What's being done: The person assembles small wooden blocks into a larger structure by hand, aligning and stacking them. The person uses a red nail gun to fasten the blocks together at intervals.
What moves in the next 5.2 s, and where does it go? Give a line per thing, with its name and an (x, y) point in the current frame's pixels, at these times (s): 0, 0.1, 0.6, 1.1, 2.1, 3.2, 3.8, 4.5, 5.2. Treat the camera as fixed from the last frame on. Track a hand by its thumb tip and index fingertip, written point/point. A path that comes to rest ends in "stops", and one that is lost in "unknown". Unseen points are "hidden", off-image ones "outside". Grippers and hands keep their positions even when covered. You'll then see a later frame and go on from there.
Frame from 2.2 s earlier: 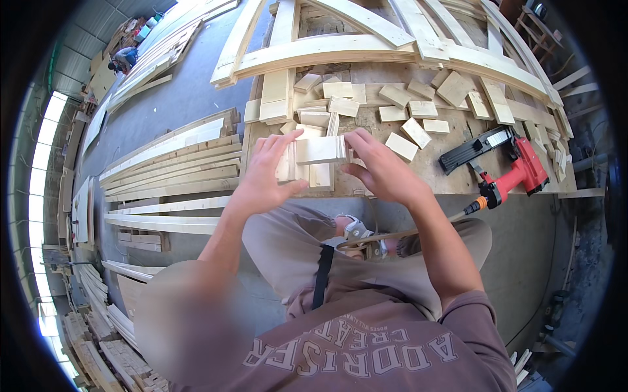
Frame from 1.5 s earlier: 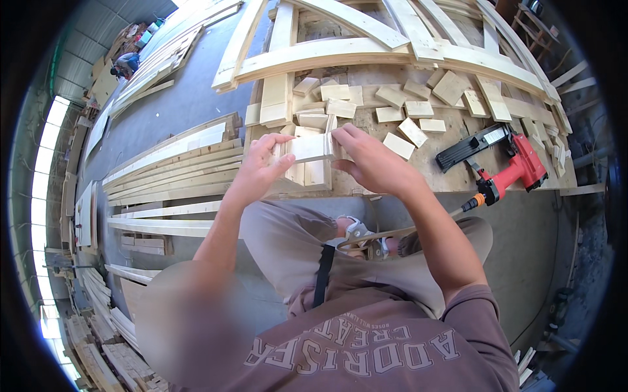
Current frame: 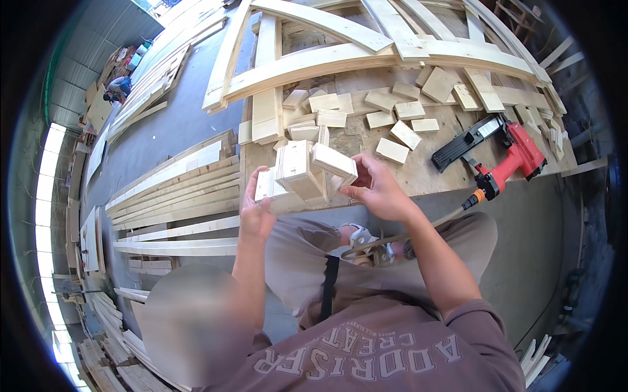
large wooden block assembly: (292, 176) (293, 176) (296, 183) (300, 180) (304, 175) stops
small L-shaped wooden block piece: (334, 165) (335, 165) (342, 168) (334, 169) (336, 162) (337, 161) (338, 162) (343, 152) (337, 152)
left hand: (269, 198)/(265, 165) (269, 198)/(264, 165) (279, 205)/(270, 170) (303, 202)/(289, 143) (316, 198)/(304, 152) (319, 183)/(314, 153) (322, 184)/(314, 153) (322, 194)/(315, 151) (322, 196)/(316, 152)
right hand: (340, 191)/(344, 170) (341, 192)/(346, 170) (358, 188)/(360, 162) (343, 192)/(347, 168) (353, 177)/(353, 150) (353, 177)/(352, 149) (354, 176)/(353, 149) (352, 172)/(357, 154) (335, 175)/(342, 150)

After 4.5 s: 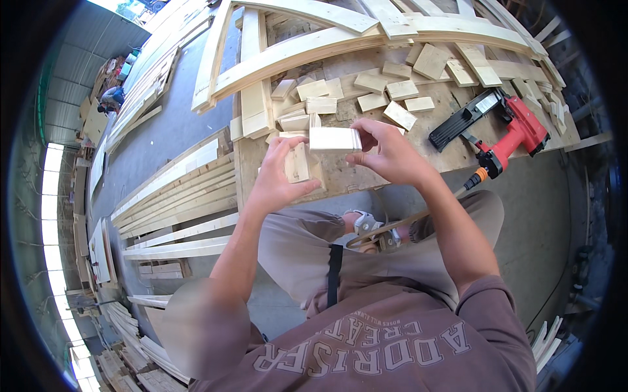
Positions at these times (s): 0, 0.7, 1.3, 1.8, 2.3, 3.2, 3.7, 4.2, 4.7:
small L-shaped wooden block piece: (335, 139) (329, 140) (337, 149) (336, 158) (331, 160) (332, 158) (332, 159) stops
right hand: (346, 159)/(349, 139) (328, 163)/(333, 137) (341, 135)/(355, 157) (339, 149)/(351, 166) (344, 176)/(348, 155) (350, 170)/(349, 146) (352, 172)/(348, 147) (355, 172)/(350, 150) (355, 172)/(346, 153)

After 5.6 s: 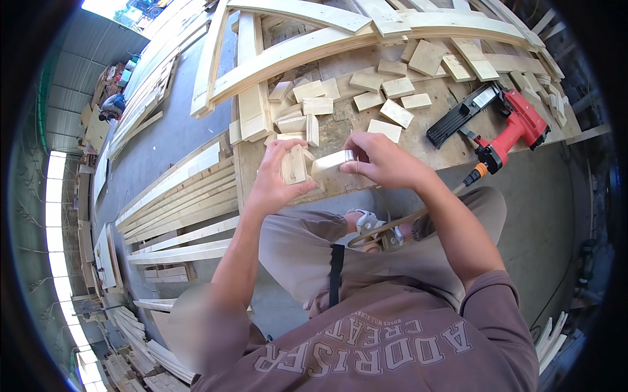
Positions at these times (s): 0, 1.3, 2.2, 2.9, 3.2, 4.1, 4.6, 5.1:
small L-shaped wooden block piece: (333, 163) (334, 175) (330, 172) (329, 158) (329, 163) (330, 159) (334, 159) (316, 165)
left hand: (315, 187)/(304, 145) (317, 188)/(303, 143) (309, 186)/(302, 143) (320, 197)/(314, 177) (327, 206)/(314, 179) (325, 174)/(301, 139) (329, 194)/(304, 144) (309, 199)/(284, 171)
right hand: (342, 168)/(351, 153) (321, 155)/(335, 168) (317, 149)/(329, 167) (335, 170)/(335, 147) (339, 175)/(334, 150) (343, 171)/(333, 146) (348, 171)/(340, 147) (334, 178)/(334, 154)

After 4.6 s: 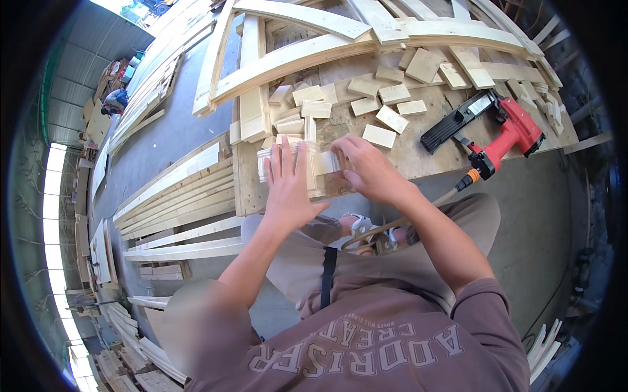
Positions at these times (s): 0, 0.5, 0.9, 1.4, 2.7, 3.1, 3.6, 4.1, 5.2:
large wooden block assembly: (297, 167) (284, 171) (287, 172) (309, 171) (310, 170) stops
small L-shaped wooden block piece: (329, 162) (311, 167) (321, 157) (338, 160) (340, 153) (343, 155) (347, 156) stops
left hand: (324, 196)/(300, 147) (303, 200)/(280, 172) (293, 194)/(289, 154) (313, 189)/(308, 152) (313, 188)/(308, 148) unknown
right hand: (341, 174)/(334, 150) (328, 180)/(329, 157) (341, 173)/(339, 146) (347, 177)/(344, 156) (348, 173)/(346, 148) (348, 174)/(349, 151) (353, 176)/(351, 158) (353, 176)/(353, 159) (352, 174)/(356, 160)

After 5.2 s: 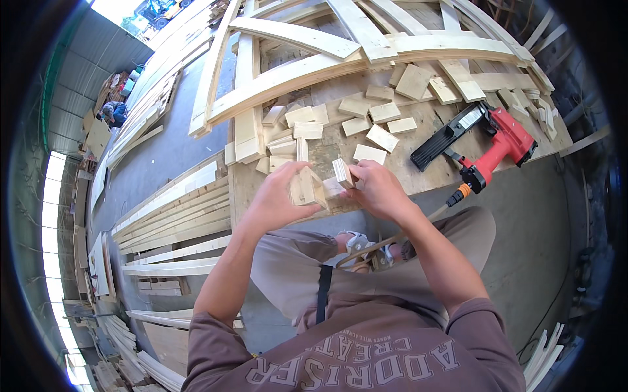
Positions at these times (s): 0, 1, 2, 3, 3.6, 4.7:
left hand: (316, 207)/(309, 167) (319, 207)/(309, 166) (319, 208)/(309, 164) (321, 193)/(317, 163) (325, 187)/(318, 164) (323, 187)/(316, 164)
right hand: (345, 193)/(349, 180) (345, 195)/(356, 184) (349, 186)/(348, 162) (349, 184)/(346, 159) (348, 181)/(351, 162) (355, 184)/(349, 156)

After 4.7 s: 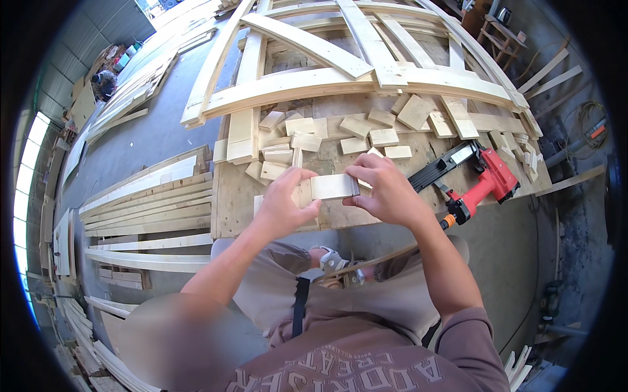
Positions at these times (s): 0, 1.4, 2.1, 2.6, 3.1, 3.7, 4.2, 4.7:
small L-shaped wooden block piece: (335, 186) (335, 186) (344, 184) (343, 177) (350, 170) (339, 184) stops
left hand: (316, 201)/(312, 177) (322, 209)/(311, 179) (334, 201)/(323, 179) (334, 196)/(324, 173) (340, 191)/(330, 168) (327, 200)/(318, 177) (322, 205)/(316, 183) (325, 210)/(309, 181)
right hand: (349, 203)/(347, 175) (350, 202)/(349, 177) (361, 202)/(356, 172) outside outside (308, 284)/(310, 266) (336, 207)/(340, 173) (337, 206)/(339, 175)

